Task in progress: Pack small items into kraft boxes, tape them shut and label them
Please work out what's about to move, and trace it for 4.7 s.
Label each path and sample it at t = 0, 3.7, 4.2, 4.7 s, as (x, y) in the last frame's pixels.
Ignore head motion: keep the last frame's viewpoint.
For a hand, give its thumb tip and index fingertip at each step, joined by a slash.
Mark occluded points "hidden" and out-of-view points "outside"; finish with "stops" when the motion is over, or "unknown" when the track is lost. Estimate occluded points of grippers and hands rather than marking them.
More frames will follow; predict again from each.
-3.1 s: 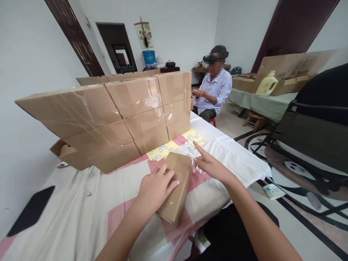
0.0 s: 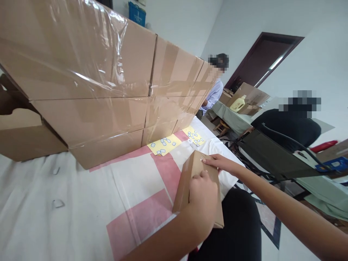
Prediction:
small kraft box: (197, 181) (201, 117) stops
small kraft box: (27, 130) hidden hidden (188, 201)
right hand: (201, 160)/(204, 167) outside unknown

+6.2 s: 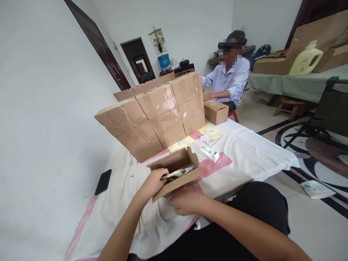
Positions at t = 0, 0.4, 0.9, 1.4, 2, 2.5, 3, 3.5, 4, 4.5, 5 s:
small kraft box: (175, 174) (175, 173) (172, 177) (169, 181) (167, 176) (165, 177) (168, 177) stops
white packet with brown diamond pattern: (178, 173) (180, 171) (165, 168) stops
left hand: (167, 177)/(168, 180) (172, 175)/(173, 175) (167, 178)/(172, 176) (148, 185)/(154, 181) (148, 177)/(139, 168) (151, 178)/(149, 166) (159, 183)/(160, 173) (162, 186)/(162, 175) stops

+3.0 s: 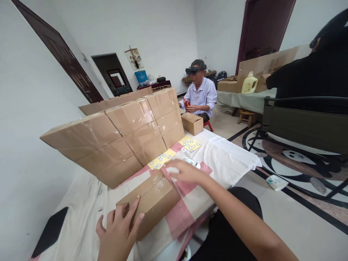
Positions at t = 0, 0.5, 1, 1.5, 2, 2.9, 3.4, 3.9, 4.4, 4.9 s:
right hand: (168, 173)/(162, 170) (193, 161)/(196, 165) (189, 157)/(194, 160) (186, 153)/(187, 161) (184, 152)/(186, 162) (187, 145)/(188, 154) (191, 143)/(189, 149) unknown

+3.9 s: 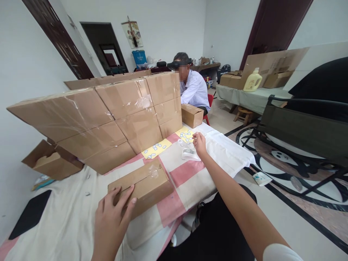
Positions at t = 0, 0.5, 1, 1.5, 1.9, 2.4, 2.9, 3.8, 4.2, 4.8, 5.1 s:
small kraft box: (141, 188) (141, 188) (141, 188) (152, 175) stops
white tape dispenser: (190, 154) (190, 154) (190, 154) (193, 151) (193, 147) (192, 147) (192, 146) (193, 146) (193, 145) (191, 144) (192, 141)
left hand: (132, 200)/(131, 188) (132, 199)/(131, 188) (130, 199)/(130, 188) (201, 160)/(190, 146) (198, 155)/(187, 143) (198, 153)/(188, 143) (198, 153)/(188, 144) (198, 153)/(189, 145) (199, 153)/(189, 145) (196, 154)/(189, 143) (195, 152)/(194, 147)

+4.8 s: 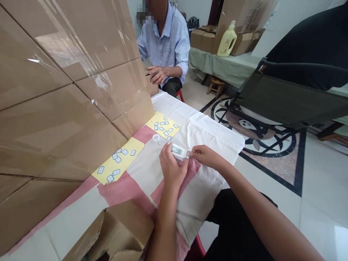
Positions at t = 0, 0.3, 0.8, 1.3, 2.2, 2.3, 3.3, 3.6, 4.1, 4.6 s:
left hand: (186, 157)/(172, 143) (184, 155)/(182, 148) (180, 159)/(188, 154) (181, 160)/(187, 156) (180, 159)/(186, 158) (180, 159)/(186, 157) (179, 158)/(186, 159) (179, 158)/(185, 159) (175, 155)/(178, 148) (181, 155)/(187, 151)

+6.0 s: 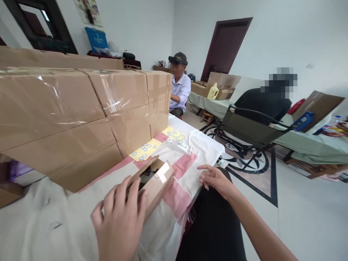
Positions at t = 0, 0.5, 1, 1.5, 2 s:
small kraft box: (150, 187) (157, 193) (160, 201) (162, 200) (157, 193)
left hand: (143, 194)/(141, 180) (144, 189)/(148, 180) (148, 188)/(152, 182) (153, 190)/(149, 180) (153, 189)/(148, 180)
right hand: (200, 177)/(197, 170) (178, 179)/(175, 169) (155, 173)/(152, 160) (154, 168)/(151, 153) (153, 171)/(153, 159)

